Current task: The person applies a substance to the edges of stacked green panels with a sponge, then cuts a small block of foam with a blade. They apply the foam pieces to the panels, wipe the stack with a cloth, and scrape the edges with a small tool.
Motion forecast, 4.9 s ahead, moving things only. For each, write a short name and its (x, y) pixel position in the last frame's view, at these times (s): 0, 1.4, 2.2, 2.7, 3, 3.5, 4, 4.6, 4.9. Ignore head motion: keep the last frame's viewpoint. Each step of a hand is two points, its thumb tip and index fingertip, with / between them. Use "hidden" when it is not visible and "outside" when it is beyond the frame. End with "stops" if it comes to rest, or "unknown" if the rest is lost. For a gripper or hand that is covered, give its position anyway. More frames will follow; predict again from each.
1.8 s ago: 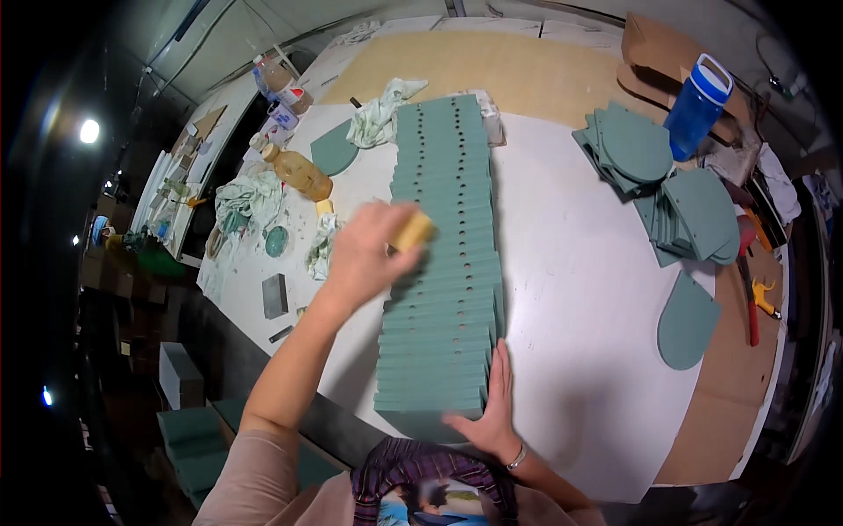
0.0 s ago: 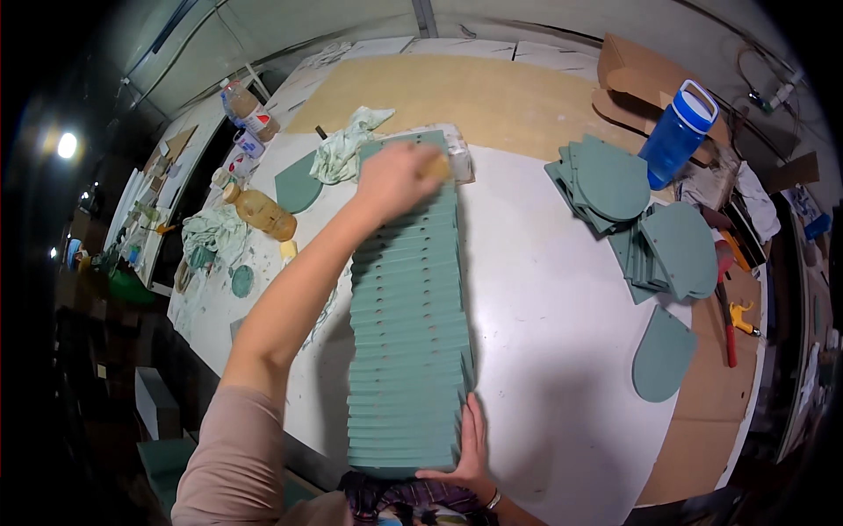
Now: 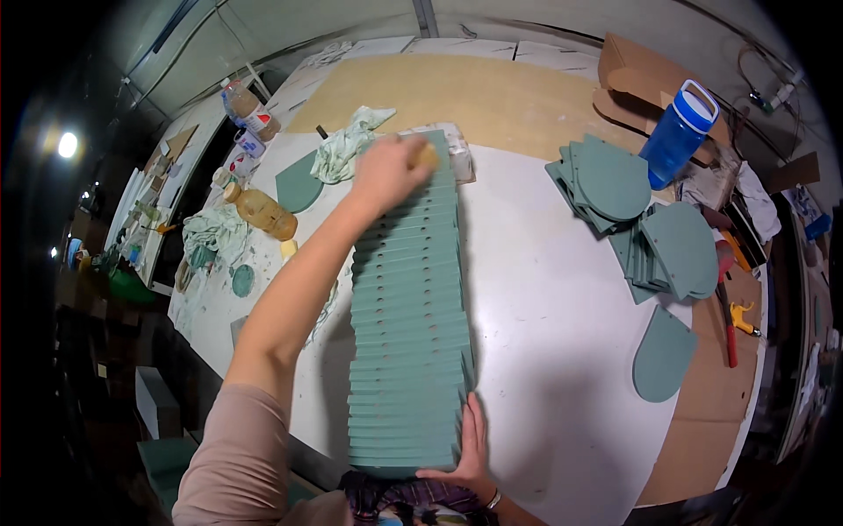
yellow sponge with green stain: (425, 156) (419, 117) (344, 135) (436, 139) (370, 129) (329, 146) (347, 148) stops
long stack of green panels: (408, 302) (408, 302) (408, 302) (408, 302) (408, 302) (408, 302) (433, 287) (430, 283) (426, 286)
left hand: (432, 173)/(431, 148) (423, 125)/(410, 111) (349, 143)/(339, 125) (440, 150)/(426, 128) (383, 136)/(369, 123) (321, 146)/(332, 147) (335, 152)/(350, 147) (341, 149)/(354, 144) (340, 143)/(352, 140)
right hand: (411, 474)/(464, 404) (410, 472)/(466, 405) (412, 473)/(466, 403) (416, 473)/(470, 401) (410, 474)/(465, 403) (497, 406)/(507, 358) (456, 132)/(452, 143) stops

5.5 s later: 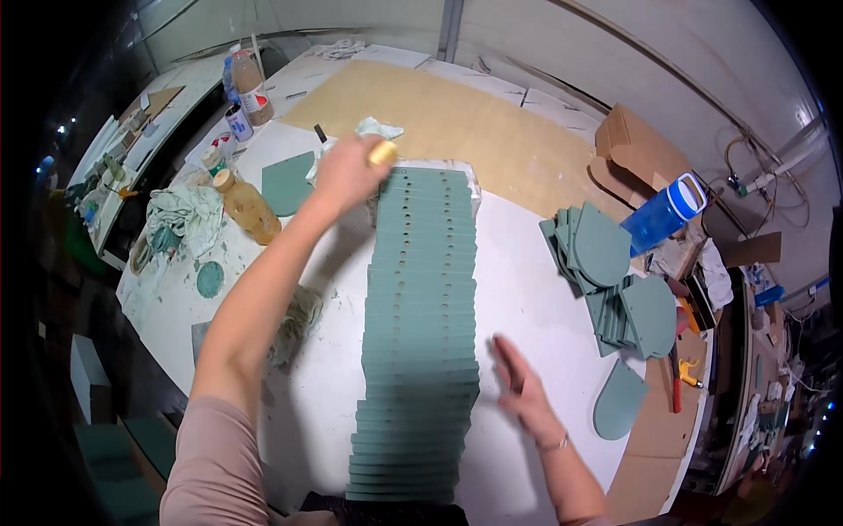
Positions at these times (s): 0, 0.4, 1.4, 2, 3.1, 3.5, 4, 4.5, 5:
yellow sponge with green stain: (382, 154) (394, 180) (440, 188) (468, 201) (352, 140) (396, 178) (351, 184) (380, 247) (397, 255)
left hand: (391, 169)/(388, 152) (386, 184)/(386, 158) (443, 207)/(440, 186) (466, 212)/(465, 187) (365, 153)/(358, 133) (393, 193)/(398, 163) (360, 207)/(358, 179) (377, 273)/(385, 244) (397, 272)/(398, 239)
right hand: (491, 397)/(500, 338) (437, 505)/(467, 430) (404, 509)/(461, 435) (400, 503)/(459, 434) (398, 502)/(454, 432) (401, 503)/(460, 435) (403, 503)/(457, 435) stops

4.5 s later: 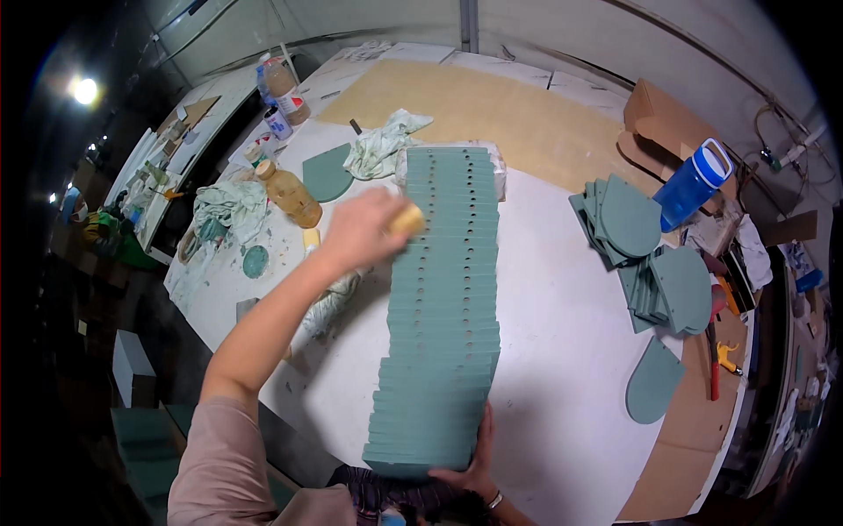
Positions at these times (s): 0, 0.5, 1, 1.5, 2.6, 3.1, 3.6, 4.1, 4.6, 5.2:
yellow sponge with green stain: (407, 220) (420, 224) (476, 208) (477, 202) (496, 220) (463, 217) (469, 238) (481, 238) (439, 229) (489, 288)
left hand: (405, 243)/(411, 217) (421, 240)/(420, 209) (472, 233)/(478, 206) (470, 216)/(475, 197) (481, 221)/(502, 209) (457, 228)/(464, 199) (468, 247)/(472, 219) (472, 248)/(491, 226) (441, 242)/(449, 215) (490, 301)/(489, 271)

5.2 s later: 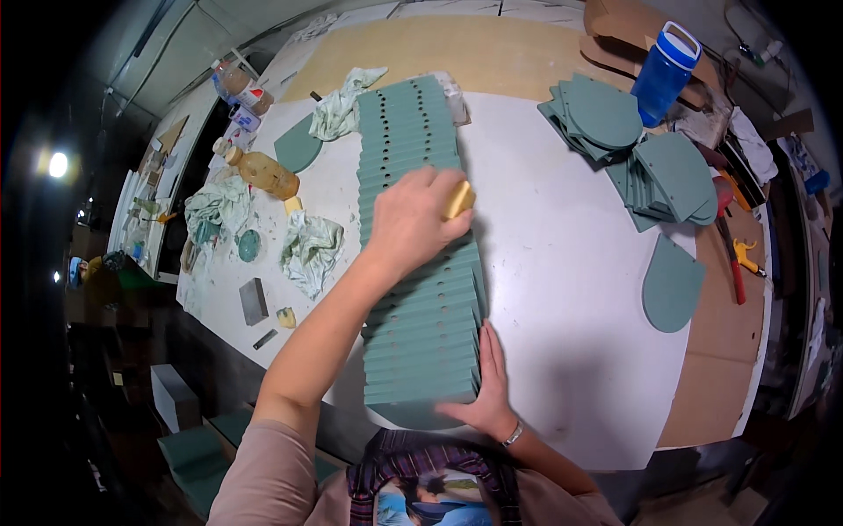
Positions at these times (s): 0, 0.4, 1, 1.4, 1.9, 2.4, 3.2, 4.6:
yellow sponge with green stain: (458, 200) (343, 236) (463, 291) (436, 300) (401, 318) (435, 341) (410, 369) (322, 292)
left hand: (462, 213)/(455, 183) (354, 239)/(342, 215) (460, 295)/(445, 263) (446, 303)/(427, 273) (413, 317)/(392, 288) (441, 341)/(425, 313) (421, 366)/(402, 342) (348, 291)/(330, 266)

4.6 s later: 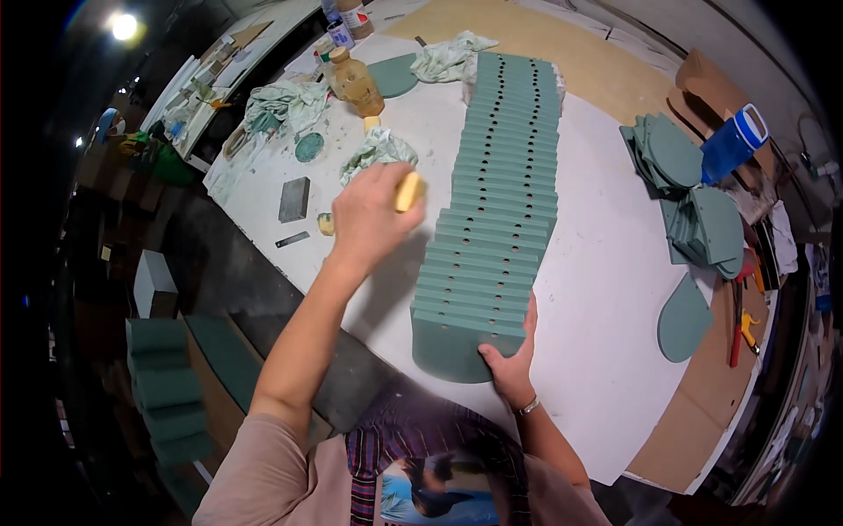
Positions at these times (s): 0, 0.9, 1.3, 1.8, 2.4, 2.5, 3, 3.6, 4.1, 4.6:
yellow sponge with green stain: (408, 191) (306, 146) (313, 156) stops
crumpled white-green cloth: (377, 153) (377, 153) (392, 168) (524, 296) (457, 287) (387, 248) (387, 269) (402, 277) (372, 299) (386, 298)
left hand: (423, 204)/(418, 174) (319, 155)/(311, 136) (393, 191)/(402, 149) (501, 295)/(516, 302) (431, 288)/(439, 288) (378, 248)/(384, 246) (376, 245)/(398, 221) (416, 257)/(432, 215) (377, 282)/(391, 265) (375, 278)/(394, 259)
right hand: (474, 346)/(528, 291) (490, 355)/(528, 321) (495, 360)/(524, 336) (474, 347)/(522, 308) (467, 340)/(527, 295) (460, 340)/(523, 296) (528, 308)/(559, 270) (560, 253)/(545, 227) (539, 345)/(565, 290) (471, 352)/(523, 301)

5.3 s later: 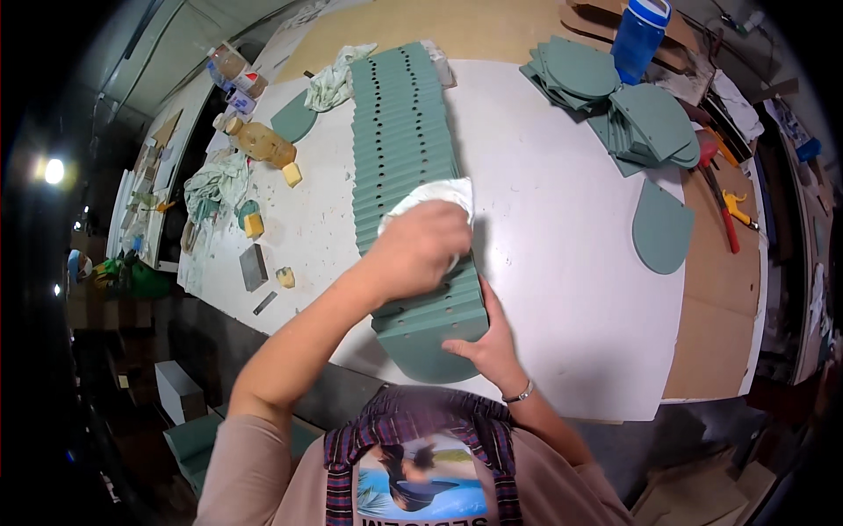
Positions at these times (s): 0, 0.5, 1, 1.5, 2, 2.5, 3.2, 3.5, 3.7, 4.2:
crumpled white-green cloth: (435, 210) (412, 216) (364, 228) (371, 186) (342, 173) (351, 141) (420, 77) (414, 78) (408, 83) (397, 65)
long stack of green panels: (408, 197) (408, 197) (408, 197) (408, 197) (408, 197) (419, 190) (412, 184) (411, 183) (412, 180) (416, 176)
left hand: (436, 250)/(461, 249) (383, 229)/(400, 232) (349, 236)/(349, 224) (360, 192)/(373, 184) (337, 173)/(348, 166) (340, 154)/(348, 139) (404, 95)/(431, 84) (406, 92)/(425, 88) (395, 100)/(414, 93) (386, 82)/(406, 68)
right hand: (443, 344)/(480, 277) (444, 345)/(484, 281) (443, 345)/(484, 283) (445, 346)/(485, 282) (459, 345)/(488, 284) (452, 127)/(460, 115) (442, 140)/(452, 116) (438, 142)/(450, 117) (443, 142)/(454, 117) (449, 143)/(458, 117)

